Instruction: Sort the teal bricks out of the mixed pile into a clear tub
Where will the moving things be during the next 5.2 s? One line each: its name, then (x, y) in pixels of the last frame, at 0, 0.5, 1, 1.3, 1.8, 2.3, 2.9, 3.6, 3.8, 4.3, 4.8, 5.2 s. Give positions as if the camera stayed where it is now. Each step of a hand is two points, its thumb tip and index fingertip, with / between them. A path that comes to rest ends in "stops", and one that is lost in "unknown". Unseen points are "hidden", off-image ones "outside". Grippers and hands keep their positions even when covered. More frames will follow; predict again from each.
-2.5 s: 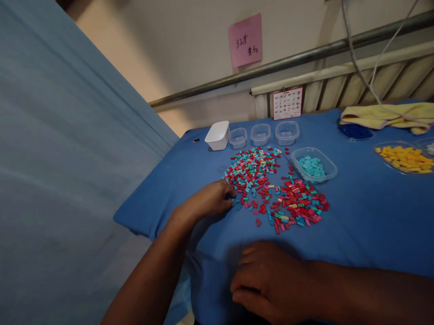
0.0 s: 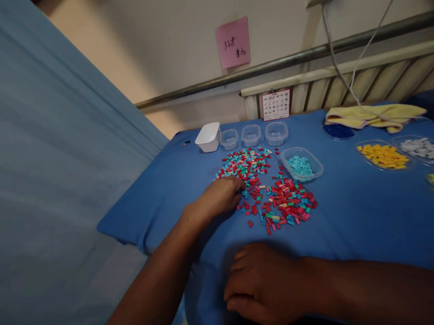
teal brick: hidden hidden (246, 183) (278, 161) hidden hidden hidden hidden hidden hidden hidden hidden
left hand: (237, 196)/(244, 196) (237, 197)/(243, 199) (244, 187)/(248, 183) (276, 168)/(282, 162) (251, 188)/(251, 191) (225, 190)/(232, 192) (222, 188)/(225, 191) (224, 195)/(228, 196) (223, 196)/(227, 197) (232, 194)/(230, 199) (238, 190)/(238, 192) (234, 192)/(235, 195)

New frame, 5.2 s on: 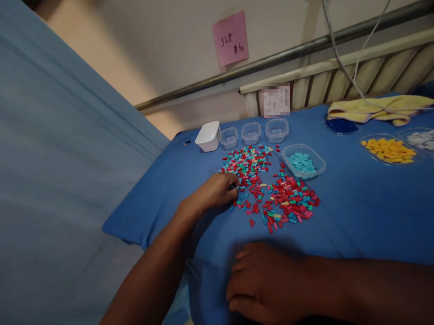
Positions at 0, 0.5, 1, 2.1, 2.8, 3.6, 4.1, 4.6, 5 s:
pinch of teal bricks: (237, 187) (243, 185) (243, 187) (288, 145) hidden hidden hidden hidden hidden
left hand: (234, 191)/(236, 194) (235, 189)/(239, 193) (238, 194)/(240, 197) (285, 148)/(293, 144) (245, 189)/(248, 189) (281, 146)/(284, 142) (257, 198)/(245, 177) (266, 197)/(253, 174) (276, 186)/(259, 166)

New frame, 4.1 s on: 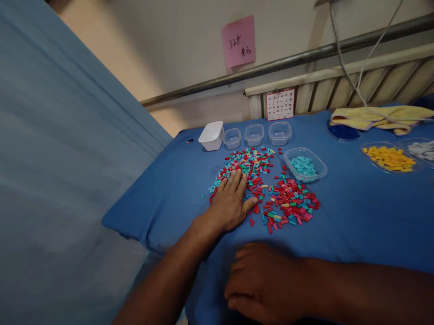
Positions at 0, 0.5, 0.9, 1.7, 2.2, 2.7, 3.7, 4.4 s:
left hand: (258, 199)/(245, 177) (266, 197)/(255, 174) (276, 187)/(260, 167) (288, 217)/(275, 189) (247, 205)/(234, 185) (241, 218)/(240, 197) (210, 203)/(217, 201) (214, 209)/(221, 209)
right hand: (228, 314)/(241, 307) (231, 315)/(240, 310) (230, 312)/(236, 307) (233, 314)/(239, 309) (234, 317)/(239, 314) stops

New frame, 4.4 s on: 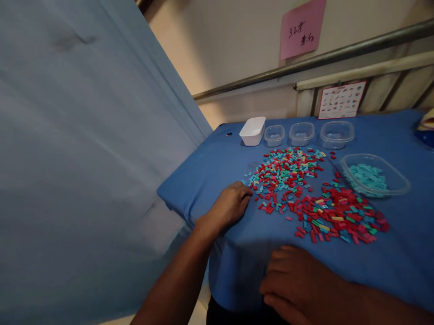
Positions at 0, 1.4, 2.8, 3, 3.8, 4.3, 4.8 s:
pinch of teal bricks: hidden (248, 184) (260, 169) (310, 165) hidden hidden hidden
left hand: (249, 197)/(255, 200) (245, 189)/(250, 187) (262, 173)/(262, 171) (308, 168)/(310, 166) (262, 153)/(263, 155) (244, 177)/(247, 176) (249, 179)/(254, 180)
right hand: (265, 301)/(267, 303) (265, 302)/(268, 301) (260, 303)/(268, 297) (257, 301)/(260, 291) (259, 301)/(269, 297) stops

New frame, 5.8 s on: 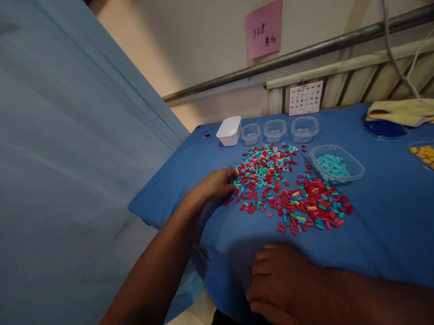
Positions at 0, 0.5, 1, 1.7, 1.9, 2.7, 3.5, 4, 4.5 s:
left hand: (233, 188)/(238, 181) (232, 190)/(235, 183) (231, 191)/(233, 189) (228, 185)/(230, 187) (226, 185)/(231, 186) (222, 180)/(230, 180) (328, 156)/(346, 156) (250, 163)/(253, 164) (238, 189)/(243, 190)
right hand: (253, 317)/(263, 313) (243, 320)/(251, 303) (241, 321)/(249, 301) (243, 310)/(251, 298) (242, 311)/(250, 297) (243, 295)/(248, 291) unknown

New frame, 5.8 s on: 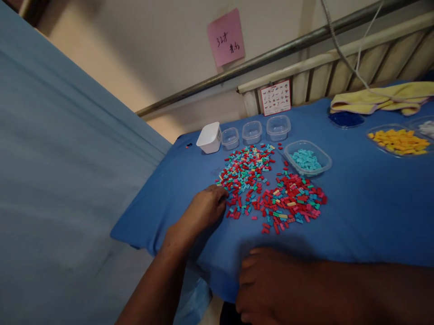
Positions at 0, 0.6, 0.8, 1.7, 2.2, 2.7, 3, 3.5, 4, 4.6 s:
pinch of teal bricks: hidden (276, 165) (304, 153) hidden hidden hidden hidden hidden hidden hidden
left hand: (222, 201)/(229, 200) (273, 169)/(279, 167) (295, 158)/(307, 155) (230, 213)/(234, 216) (235, 193)/(238, 195) (231, 206)/(234, 210) (234, 208)/(232, 213) (243, 188)/(249, 188) (243, 190)/(249, 193) (249, 180)/(252, 185)
right hand: outside/(249, 318) outside/(247, 312) (240, 318)/(245, 312) outside/(250, 318) outside/(248, 317) outside/(248, 317) outside/(249, 318) outside/(250, 316) outside/(251, 317) outside/(251, 315)

